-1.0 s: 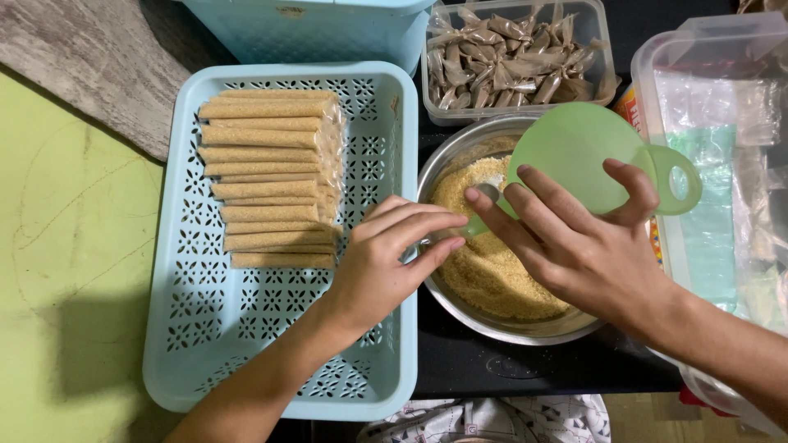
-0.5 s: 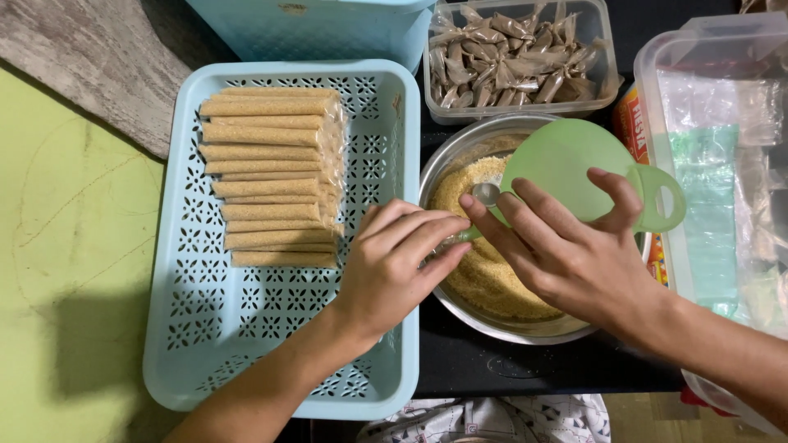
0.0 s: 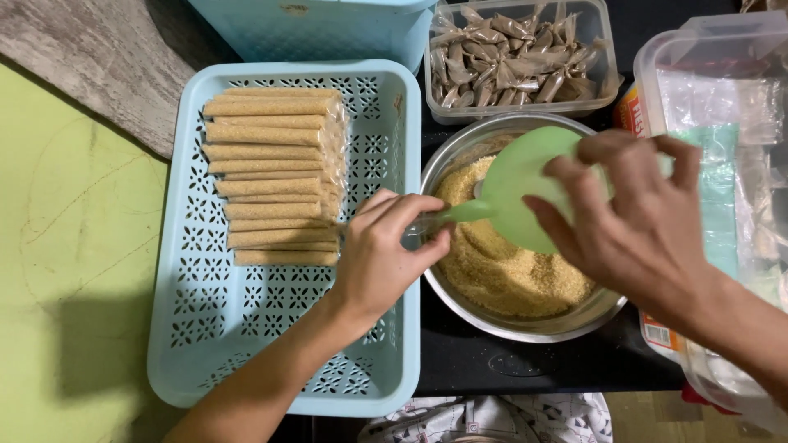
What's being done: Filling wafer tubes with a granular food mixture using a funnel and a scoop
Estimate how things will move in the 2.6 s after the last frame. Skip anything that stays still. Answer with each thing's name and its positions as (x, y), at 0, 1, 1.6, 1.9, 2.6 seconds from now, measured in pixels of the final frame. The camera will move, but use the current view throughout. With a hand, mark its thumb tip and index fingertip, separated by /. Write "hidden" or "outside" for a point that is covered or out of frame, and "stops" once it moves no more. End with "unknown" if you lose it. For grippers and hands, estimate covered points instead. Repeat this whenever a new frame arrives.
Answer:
green plastic funnel: (536, 188) (484, 154) (435, 181) (431, 187) (430, 214)
clear plastic tube wrapper: (421, 228) (369, 204) hidden hidden hidden
metal scoop: (479, 190) (479, 190) (479, 190) (479, 190) (511, 190)
left hand: (445, 230)/(442, 206) (397, 205)/(390, 156) (368, 239)/(373, 216) (374, 250)/(369, 231) (361, 233)/(369, 220)
right hand: (535, 193)/(559, 164) (539, 222)/(525, 246) (461, 273)/(450, 292) (460, 268)/(444, 289) (529, 202)/(532, 180)

